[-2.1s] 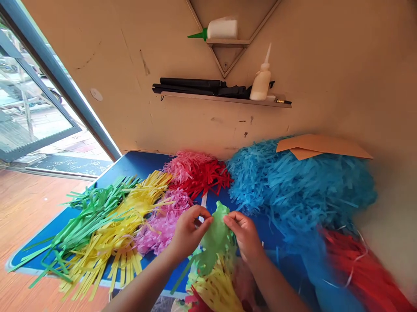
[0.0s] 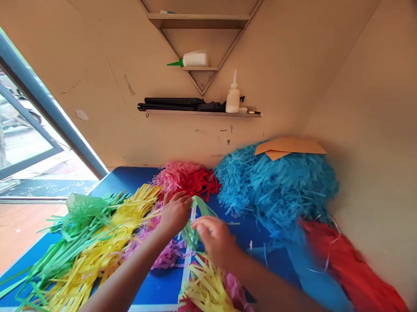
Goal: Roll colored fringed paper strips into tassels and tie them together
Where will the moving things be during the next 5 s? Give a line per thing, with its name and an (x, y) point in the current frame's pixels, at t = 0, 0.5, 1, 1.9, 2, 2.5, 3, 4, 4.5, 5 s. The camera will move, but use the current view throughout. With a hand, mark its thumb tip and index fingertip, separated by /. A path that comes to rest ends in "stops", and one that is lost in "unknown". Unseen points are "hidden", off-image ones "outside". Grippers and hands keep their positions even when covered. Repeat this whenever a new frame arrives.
light green fringed paper sheet: (199, 209) (184, 205) (232, 231) (220, 224) (222, 221) (216, 232) (220, 230) stops
left hand: (188, 206)/(195, 202) (175, 213)/(184, 204) (216, 243)/(225, 233) (205, 237)/(214, 230) (225, 249)/(234, 251) (196, 249)/(193, 257) (210, 241)/(221, 234) (209, 226)/(205, 232) (209, 227)/(204, 235) (211, 231)/(214, 230)
right hand: (203, 220)/(195, 221) (171, 234)/(166, 219) (271, 244)/(271, 237) (231, 228)/(224, 224) (231, 221)/(225, 219) (223, 239)/(218, 235) (227, 240)/(223, 238) (229, 228)/(231, 232) (228, 228)/(231, 232) (232, 225)/(232, 223)

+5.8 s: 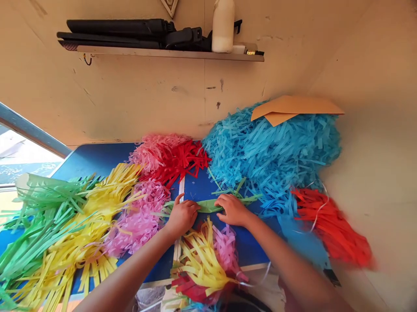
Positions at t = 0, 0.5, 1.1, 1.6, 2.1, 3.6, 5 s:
left hand: (194, 210)/(200, 211) (201, 209)/(201, 212) stops
right hand: (221, 211)/(216, 207) (218, 209)/(215, 207) (217, 201)/(220, 204) (217, 199)/(218, 198) (212, 202)/(214, 204) (217, 206)/(217, 208) (224, 204)/(225, 206)

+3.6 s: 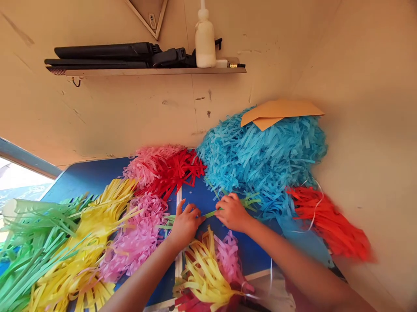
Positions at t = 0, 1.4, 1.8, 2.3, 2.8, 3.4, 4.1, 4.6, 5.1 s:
light green fringed paper sheet: (209, 215) (211, 215) (215, 213) (210, 213) (205, 209) (191, 244) (163, 268) (158, 269) (160, 270)
left hand: (199, 219)/(206, 221) (198, 216)/(197, 219) (201, 216)/(208, 215) (202, 216)/(212, 218) (198, 210)/(205, 210) (184, 227)/(189, 225) (156, 225)/(159, 228) (149, 230)/(155, 232) (154, 236)/(160, 241)
right hand: (217, 214)/(216, 216) (224, 211)/(225, 213) (225, 209)/(226, 211) (212, 214)/(213, 218) (205, 206)/(207, 216) (185, 225)/(192, 219) (192, 195)/(190, 195) (197, 184)/(193, 184) (211, 197)/(209, 199)

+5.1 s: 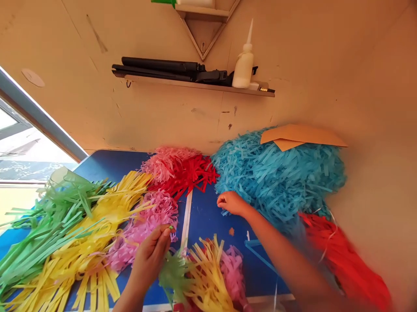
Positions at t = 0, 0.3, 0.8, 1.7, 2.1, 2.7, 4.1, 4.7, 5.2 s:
light green fringed paper sheet: (172, 267) (182, 269) (191, 279) (158, 259) (128, 299) (161, 297) (231, 264) stops
left hand: (171, 231)/(173, 238) (191, 226)/(194, 229) (213, 228)/(212, 231) (148, 221)/(147, 226) (123, 259)/(123, 263) (183, 244)/(184, 247) (243, 257)/(246, 259) (240, 260)/(243, 260) (246, 259)/(247, 260)
right hand: (221, 206)/(219, 207) (228, 216)/(226, 215) (231, 222)/(226, 218) (217, 236)/(213, 236) (204, 257)/(204, 260) (209, 238)/(206, 238) (249, 256)/(249, 247) (248, 258)/(249, 252) (253, 256)/(250, 260)

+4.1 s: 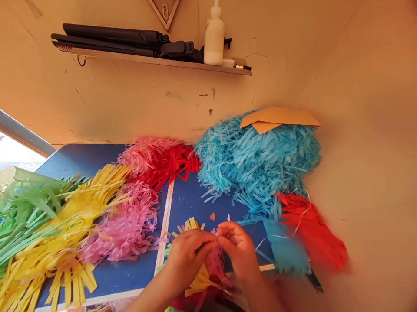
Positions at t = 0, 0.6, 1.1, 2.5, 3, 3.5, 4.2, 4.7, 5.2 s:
light green fringed paper sheet: (201, 248) (203, 245) (203, 248) hidden (199, 253) (185, 258) outside outside (178, 309)
thin white ribbon string: (302, 214) (302, 214) (302, 214) (298, 218) (275, 221) (253, 220) (292, 274) outside hidden
right hand: (219, 238)/(220, 230) (219, 240)/(221, 235) (223, 238)/(221, 242) (300, 185)/(295, 188) (247, 225)/(244, 233) (205, 235)/(201, 240) unknown

